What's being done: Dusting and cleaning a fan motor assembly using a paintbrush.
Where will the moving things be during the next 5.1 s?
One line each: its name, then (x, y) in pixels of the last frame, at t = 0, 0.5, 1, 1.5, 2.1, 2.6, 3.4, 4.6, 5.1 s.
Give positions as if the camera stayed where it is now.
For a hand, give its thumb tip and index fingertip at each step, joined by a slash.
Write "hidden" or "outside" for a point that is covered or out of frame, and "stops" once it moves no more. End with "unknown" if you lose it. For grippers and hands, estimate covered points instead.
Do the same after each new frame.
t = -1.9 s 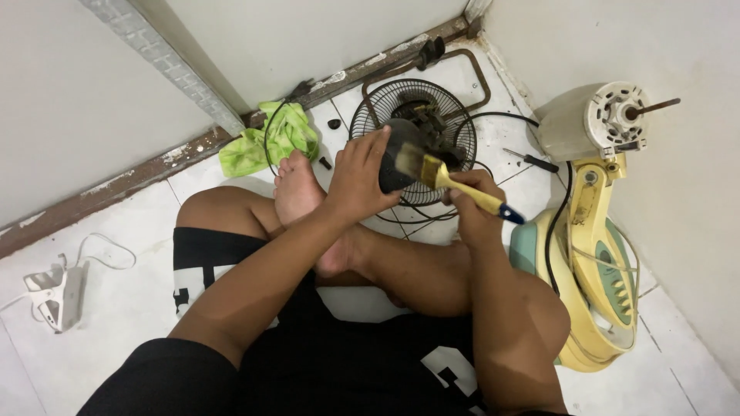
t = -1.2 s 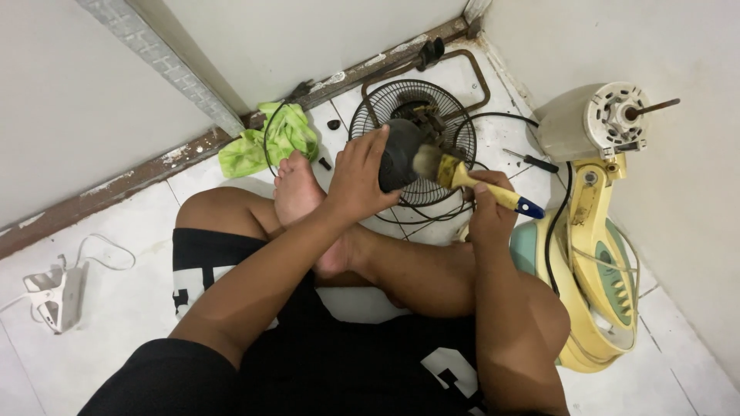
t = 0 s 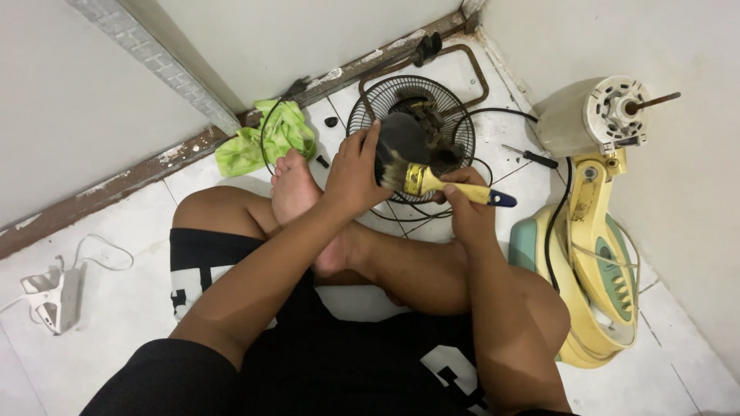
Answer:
black plastic motor cover: (400, 146) (403, 148) (407, 158) (410, 152) (414, 154) (413, 156) (402, 156) stops
yellow paintbrush with blue tip: (442, 186) (456, 160) (444, 156) (471, 157) (478, 170) (470, 177) (471, 172) (451, 173) (441, 183)
left hand: (388, 184)/(377, 120) (397, 185)/(379, 117) (403, 196)/(399, 129) (397, 190)/(392, 128) (389, 190)/(405, 139) (391, 182)/(422, 160) (378, 193)/(384, 128) (392, 193)/(388, 139) (393, 193)/(390, 138)
right hand: (447, 185)/(444, 180) (447, 171)/(449, 153) (411, 183)/(432, 161) (477, 167)/(474, 153) (480, 172)/(477, 166) (479, 174)/(469, 170) (473, 166)/(467, 164) (452, 174)/(452, 167) (438, 180)/(434, 180)

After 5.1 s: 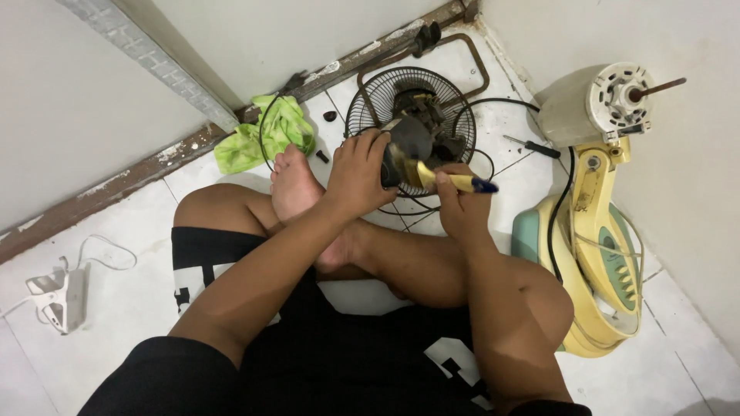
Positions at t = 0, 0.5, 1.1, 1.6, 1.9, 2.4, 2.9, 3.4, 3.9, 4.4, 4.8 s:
black plastic motor cover: (404, 149) (402, 154) (405, 149) (405, 149) (402, 145) (397, 141) (391, 134) (385, 117) (378, 118) (377, 114) (383, 117)
yellow paintbrush with blue tip: (439, 178) (452, 165) (472, 159) (463, 170) (459, 172) (456, 163) (456, 183) (444, 189) (453, 172) (452, 161) (437, 180)
left hand: (392, 188)/(387, 133) (391, 191)/(388, 135) (394, 187)/(388, 130) (396, 184)/(384, 131) (398, 181)/(376, 128) (396, 166)/(367, 120) (381, 147)/(355, 119) (366, 130)/(349, 114) (360, 127)/(347, 116) (360, 124)/(342, 116) (370, 133)/(343, 117)
right hand: (436, 175)/(432, 175) (451, 165)/(448, 160) (475, 162)/(471, 158) (462, 163)/(460, 166) (457, 167)/(452, 176) (454, 177)/(461, 164) (466, 189)/(461, 182) (446, 192)/(444, 185) (458, 186)/(459, 174) (457, 175)/(459, 162) (440, 187)/(440, 176)

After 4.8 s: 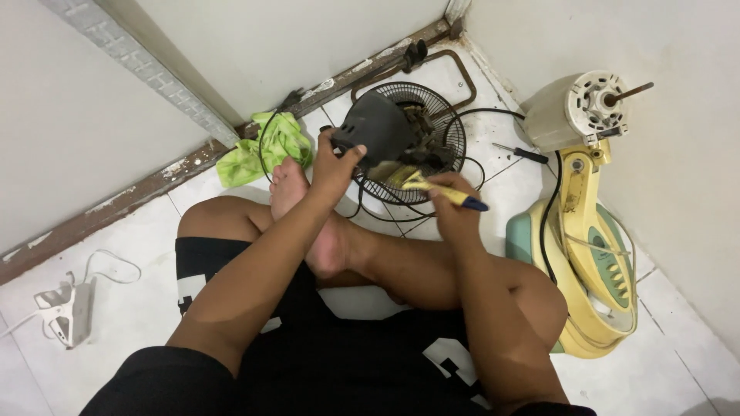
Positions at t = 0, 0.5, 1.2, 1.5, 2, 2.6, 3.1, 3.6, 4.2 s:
black plastic motor cover: (373, 129) (381, 140) (391, 153) (392, 156) (389, 155) (388, 154) (386, 155) (387, 153) (385, 148)
yellow paintbrush with blue tip: (425, 185) (450, 173) (437, 173) (431, 176) (438, 172) (439, 179) (441, 177) (452, 168) (453, 168)
left hand: (361, 145)/(336, 131) (383, 173)/(354, 130) (382, 190)/(379, 139) (381, 191)/(380, 141) (380, 190)/(375, 138) (379, 189)/(373, 138) (378, 186)/(371, 138) (379, 187)/(369, 136) (380, 181)/(361, 133)
right hand: (428, 191)/(428, 181) (456, 181)/(455, 173) (439, 181)/(438, 172) (433, 182)/(431, 175) (444, 180)/(441, 169) (445, 184)/(441, 176) (441, 181)/(440, 178) (457, 175)/(455, 170) (459, 178)/(460, 171)

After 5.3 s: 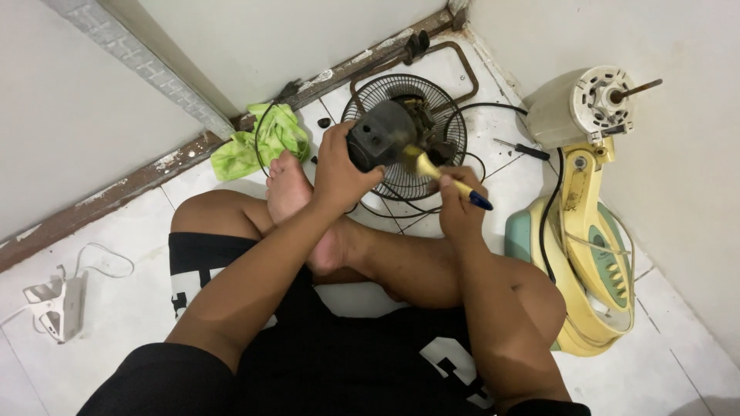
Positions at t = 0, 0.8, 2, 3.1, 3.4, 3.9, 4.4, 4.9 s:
black plastic motor cover: (382, 135) (377, 135) (372, 121) (369, 121) (368, 117) (373, 122) (369, 120) (367, 118)
yellow paintbrush with blue tip: (441, 174) (457, 156) (429, 178) (429, 164) (406, 195) (435, 157) (405, 196) (442, 171)
left hand: (379, 168)/(354, 123) (371, 153)/(343, 125) (349, 136)/(328, 118) (347, 135)/(330, 122) (344, 132)/(328, 122) (351, 140)/(334, 124) (346, 132)/(330, 123) (331, 128)/(341, 124)
right hand: (441, 175)/(437, 174) (465, 162)/(465, 156) (444, 187)/(434, 177) (434, 184)/(434, 170) (413, 209)/(409, 195) (440, 182)/(443, 167) (407, 219)/(403, 202) (464, 194)/(450, 174)

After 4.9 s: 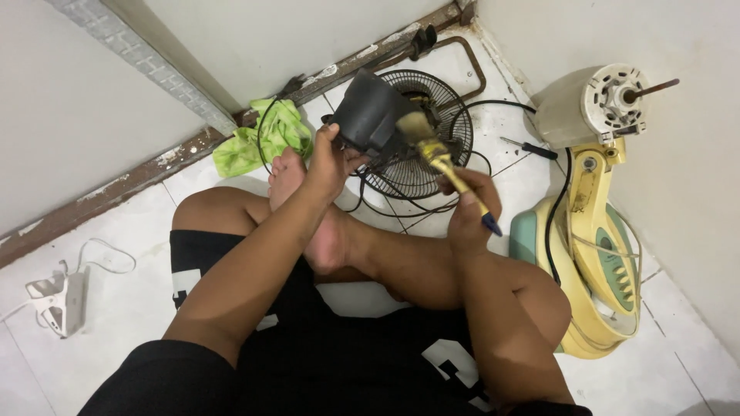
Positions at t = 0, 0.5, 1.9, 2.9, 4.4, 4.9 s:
black plastic motor cover: (371, 114) (366, 117) (358, 112) (363, 116) (396, 137) (403, 145)
yellow paintbrush with blue tip: (446, 169) (429, 173) (424, 176) (425, 184) (428, 170) (487, 148)
left hand: (334, 124)/(345, 120) (328, 116)/(367, 126) (318, 110)/(357, 123) (326, 109)/(358, 124) (394, 173)/(376, 110) (397, 179)/(383, 118)
right hand: (468, 193)/(454, 172) (445, 196)/(434, 175) (435, 189)/(426, 178) (438, 200)/(433, 187) (432, 184)/(434, 177) (508, 160)/(500, 151)

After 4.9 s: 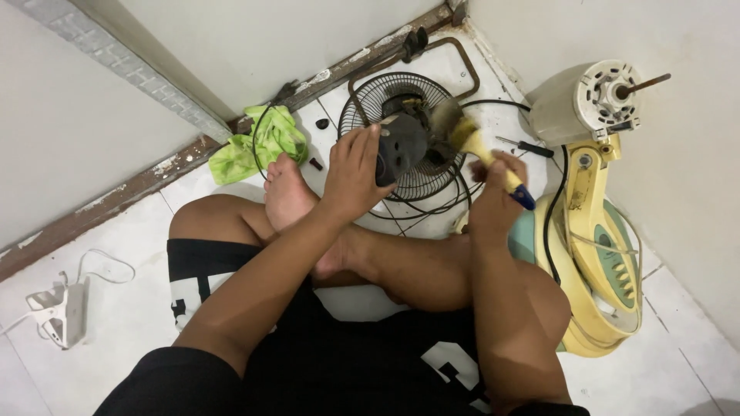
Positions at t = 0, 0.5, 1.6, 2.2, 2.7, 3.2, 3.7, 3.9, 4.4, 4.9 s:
black plastic motor cover: (398, 148) (422, 168) (410, 157) (405, 154) stops
yellow paintbrush with blue tip: (481, 150) (475, 155) (492, 153) (478, 169) (470, 159) (440, 185) (446, 178) (451, 170) (459, 160) (465, 155)
left hand: (393, 182)/(377, 122) (408, 195)/(408, 161) (395, 189)/(382, 129) (386, 186)/(384, 127) (386, 186)/(388, 129) (386, 184)/(388, 130) (387, 188)/(393, 132) (388, 187)/(389, 130) stops
right hand: (502, 162)/(494, 153) (466, 167)/(480, 155) (504, 170)/(503, 148) (490, 175)/(487, 167) (473, 164)/(476, 162) (449, 193)/(452, 185) (455, 185)/(454, 181) (471, 168)/(469, 168) (482, 160)/(479, 161) (475, 157)/(475, 156)

